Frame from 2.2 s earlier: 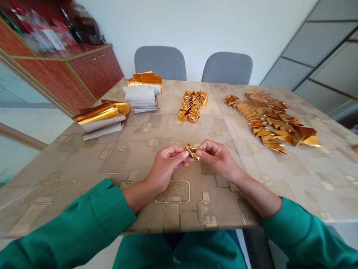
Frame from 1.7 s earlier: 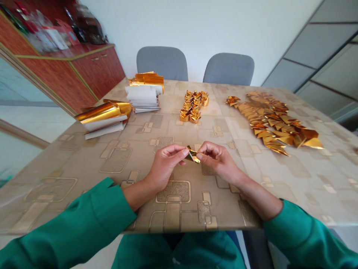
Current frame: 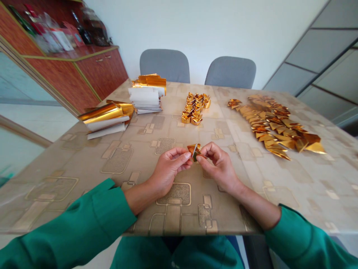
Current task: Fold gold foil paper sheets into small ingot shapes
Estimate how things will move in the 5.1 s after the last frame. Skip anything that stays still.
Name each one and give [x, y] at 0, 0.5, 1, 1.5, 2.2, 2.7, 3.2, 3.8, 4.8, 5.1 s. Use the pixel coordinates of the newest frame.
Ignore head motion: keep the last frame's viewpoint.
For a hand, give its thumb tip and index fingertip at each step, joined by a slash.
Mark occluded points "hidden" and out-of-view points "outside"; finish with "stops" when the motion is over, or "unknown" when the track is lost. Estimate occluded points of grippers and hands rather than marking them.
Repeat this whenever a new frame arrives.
small folded gold foil ingot: [195, 151] [197, 154] [202, 164] [194, 149] [194, 151] [194, 154] [194, 148] [193, 149] [202, 162] [201, 164]
left hand: [194, 154]/[190, 154] [196, 156]/[191, 158] [200, 163]/[195, 164] [194, 155]/[188, 156] [194, 155]/[191, 151] [192, 152]/[188, 157] [193, 152]/[189, 154] [193, 153]/[188, 153] [197, 162]/[191, 163] [199, 165]/[194, 165]
right hand: [198, 157]/[203, 159] [205, 150]/[203, 159] [202, 160]/[201, 164] [199, 154]/[203, 160] [200, 153]/[203, 161] [199, 156]/[204, 164] [201, 152]/[206, 160] [199, 156]/[202, 163] [202, 159]/[200, 166] [202, 160]/[202, 164]

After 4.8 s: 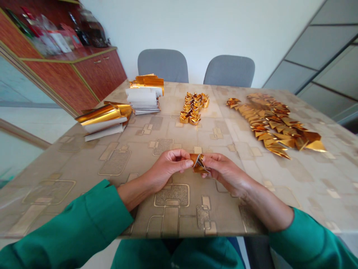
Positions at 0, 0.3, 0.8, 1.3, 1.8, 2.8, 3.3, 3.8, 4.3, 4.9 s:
small folded gold foil ingot: [199, 163] [199, 165] [197, 161] [195, 166] [194, 165] [191, 163] [193, 161] [191, 165] [193, 161] [195, 160]
left hand: [195, 163]/[189, 164] [196, 165]/[192, 165] [192, 163]/[191, 162] [192, 163]/[189, 161] [194, 164]/[195, 154] [194, 160]/[191, 156] [193, 160]/[194, 154] [195, 163]/[194, 157] [192, 161]/[192, 155] [194, 166]/[199, 152]
right hand: [199, 159]/[198, 166] [199, 161]/[199, 165] [203, 160]/[206, 164] [201, 160]/[206, 166] [200, 162]/[204, 167] [196, 158]/[199, 166] [197, 157]/[205, 166] [196, 158]/[202, 167] [197, 157]/[204, 165] [199, 156]/[208, 165]

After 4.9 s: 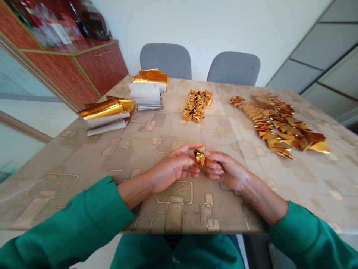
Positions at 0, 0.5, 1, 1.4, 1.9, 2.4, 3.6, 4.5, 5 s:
small folded gold foil ingot: [199, 158] [201, 158] [207, 162] [205, 161] [203, 153] [205, 158] [219, 128] [212, 102] [208, 102]
left hand: [198, 164]/[204, 149] [203, 167]/[204, 151] [202, 164]/[207, 154] [202, 164]/[205, 155] [199, 158]/[198, 150] [203, 160]/[197, 155] [195, 156]/[193, 149] [190, 152]/[191, 146] [148, 120]/[155, 117]
right hand: [204, 154]/[212, 163] [206, 154]/[205, 159] [204, 163]/[199, 164] [202, 164]/[199, 165] [213, 145]/[203, 152] [206, 156]/[204, 153] [220, 130]/[218, 127] [210, 105]/[213, 100] [219, 125]/[218, 123]

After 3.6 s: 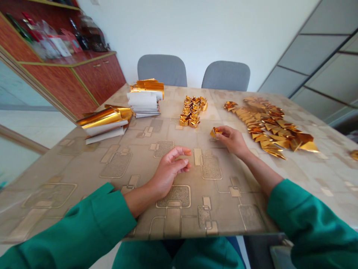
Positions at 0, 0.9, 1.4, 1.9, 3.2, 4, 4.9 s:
small folded gold foil ingot: [214, 132] [207, 108] [204, 108] stops
gold foil sheet with white back: hidden hidden hidden [108, 124] [185, 162] [183, 158] [182, 157]
left hand: [191, 160]/[190, 153] [187, 156]/[188, 151] [146, 127]/[153, 124] [108, 129]/[106, 134] [168, 163]/[165, 149] [168, 163]/[173, 155] [185, 192]/[185, 164]
right hand: [215, 134]/[214, 132] [205, 111]/[208, 106] [215, 129]/[214, 127] [207, 146]/[205, 144] [200, 167]/[189, 164] [196, 154]/[198, 162] [192, 152]/[197, 155]

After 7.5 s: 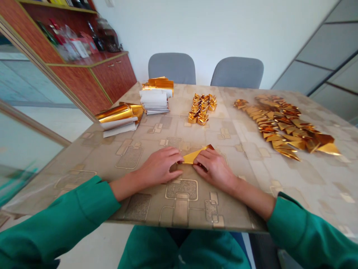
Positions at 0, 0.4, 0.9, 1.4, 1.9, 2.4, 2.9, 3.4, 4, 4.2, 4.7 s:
gold foil sheet with white back: [194, 156] [193, 157] [192, 158] [192, 159] [194, 158] [198, 157] [196, 158] [199, 156] [198, 169] [194, 171] [196, 171]
left hand: [182, 170]/[183, 165] [180, 162]/[178, 164] [179, 161]/[176, 162] [178, 161]/[175, 159] [184, 174]/[191, 168] [183, 175]/[194, 168] [167, 166]/[177, 161] [188, 166]/[191, 166] [183, 162]/[188, 164] [185, 162]/[187, 165] [186, 170]/[191, 165]
right hand: [195, 164]/[196, 168] [193, 163]/[197, 168] [195, 162]/[199, 168] [195, 163]/[199, 166] [196, 164]/[199, 164] [201, 173]/[200, 173] [200, 174]/[199, 174] [207, 169]/[201, 165] [211, 172]/[207, 173] [207, 182]/[204, 185] [209, 177]/[200, 179]

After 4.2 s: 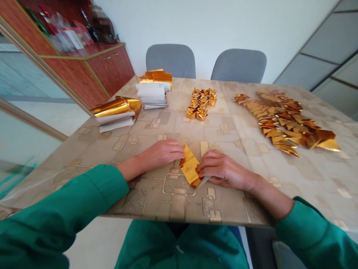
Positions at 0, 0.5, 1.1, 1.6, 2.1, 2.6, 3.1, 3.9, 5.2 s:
gold foil sheet with white back: [191, 167] [193, 166] [194, 169] [188, 168] [188, 157] [188, 155] [188, 156] [186, 155] [190, 154]
left hand: [182, 157]/[184, 160] [183, 166]/[189, 160] [184, 178]/[190, 160] [178, 176]/[183, 161] [182, 156]/[190, 153] [187, 173]/[182, 175] [182, 174]/[176, 175] [177, 180]/[182, 173] [177, 186]/[184, 173]
right hand: [205, 177]/[201, 181] [206, 173]/[198, 175] [195, 153]/[188, 147] [199, 150]/[192, 141] [194, 176]/[186, 169] [195, 177]/[190, 168] [187, 161]/[191, 163] [188, 159]/[192, 162] [200, 171]/[194, 166]

